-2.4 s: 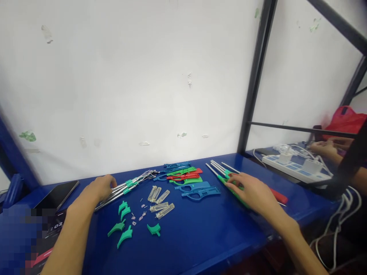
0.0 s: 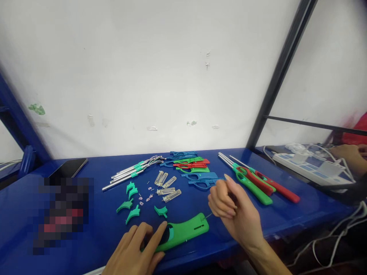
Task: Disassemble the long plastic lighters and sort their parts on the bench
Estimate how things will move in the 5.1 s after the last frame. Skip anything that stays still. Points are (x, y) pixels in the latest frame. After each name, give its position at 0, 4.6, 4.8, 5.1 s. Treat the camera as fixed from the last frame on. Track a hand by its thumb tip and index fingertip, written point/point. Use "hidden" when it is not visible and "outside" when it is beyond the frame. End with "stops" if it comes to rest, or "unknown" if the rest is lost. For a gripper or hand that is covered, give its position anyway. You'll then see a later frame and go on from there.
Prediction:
small dark-handled screwdriver: (214, 210) (209, 198) stops
right hand: (225, 175)/(233, 208) (207, 195)/(209, 191) (208, 189)/(207, 187) (210, 191)/(208, 188)

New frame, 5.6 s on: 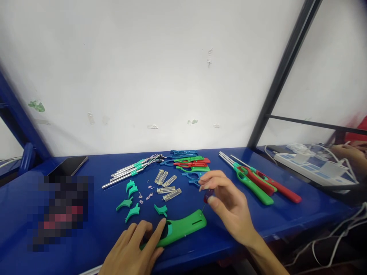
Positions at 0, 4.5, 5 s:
green long lighter body: (178, 228) (189, 249) (192, 244)
small dark-handled screwdriver: (207, 199) (219, 238) (226, 240)
right hand: (207, 195)/(207, 189) (201, 264)/(219, 249) (205, 257)/(209, 230)

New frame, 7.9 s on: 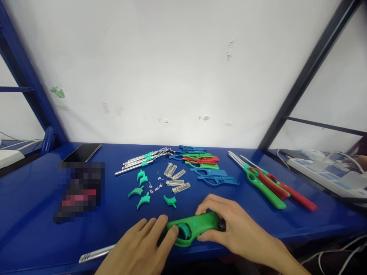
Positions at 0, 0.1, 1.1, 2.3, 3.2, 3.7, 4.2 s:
green lighter cover half: hidden hidden (217, 188) (223, 193) stops
small dark-handled screwdriver: (222, 225) (222, 224) (242, 197) (232, 230) (229, 226) (229, 231) (230, 225)
metal nozzle tube with wires: hidden hidden (109, 248) (162, 225) (127, 238) (122, 239) (116, 244)
teal plastic trigger: hidden hidden (184, 228) (173, 213) (158, 198) stops
clear plastic gas tank: hidden hidden (206, 219) (208, 221) (207, 215) (203, 218) (204, 208)
left hand: (155, 239)/(176, 227) (153, 236)/(178, 221) (166, 231)/(179, 210) (155, 232)/(165, 213) (178, 229)/(189, 214) (175, 224)/(181, 221) (177, 224)/(181, 207)
right hand: (200, 239)/(200, 224) (200, 238)/(200, 223) (219, 194)/(220, 189) (206, 227)/(203, 219) (208, 215)/(204, 215) (211, 215)/(205, 213) (207, 212)/(202, 208)

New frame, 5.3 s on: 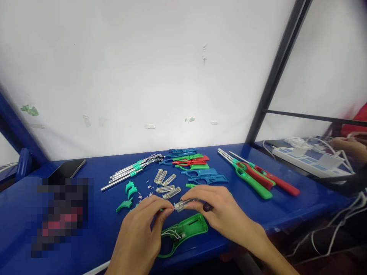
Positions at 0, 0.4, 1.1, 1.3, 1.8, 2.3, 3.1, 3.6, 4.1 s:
small dark-handled screwdriver: (208, 206) (196, 198) (205, 228) (204, 226) stops
metal nozzle tube with wires: (102, 267) (102, 267) (93, 264) (91, 263) (84, 261) (89, 254) (163, 229) (165, 226) (156, 211)
clear plastic gas tank: (185, 204) (182, 197) stops
left hand: (166, 201)/(170, 209) (148, 185)/(150, 193) (144, 238)/(156, 239) (137, 236)/(153, 243) (134, 235)/(156, 228) (126, 242)/(157, 217) (136, 243)/(158, 224) (134, 240)/(156, 237) (133, 228)/(154, 223)
right hand: (186, 204)/(180, 203) (183, 198)/(180, 196) (187, 219)/(182, 220) (188, 219)/(183, 221) (192, 217)/(187, 223) (193, 217)/(188, 224) (190, 218)/(184, 222) (190, 218)/(184, 222) (191, 218)/(188, 224)

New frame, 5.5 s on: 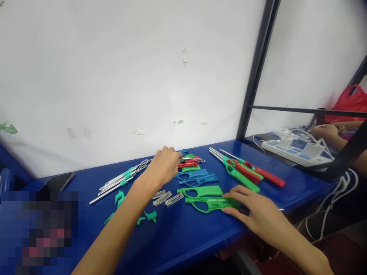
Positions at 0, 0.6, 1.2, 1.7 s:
green long lighter body: (212, 204) (207, 196) (202, 180) (201, 184)
small dark-handled screwdriver: (244, 210) (234, 199) (264, 192) (288, 186)
metal nozzle tube with wires: (185, 160) (183, 154) (113, 165) (115, 177)
left hand: (182, 166)/(179, 160) (181, 161)/(178, 155) (116, 170)/(111, 166) (114, 178)/(108, 175)
right hand: (224, 207)/(222, 200) (216, 198)/(215, 192) (208, 182)/(206, 179) (234, 168)/(239, 171)

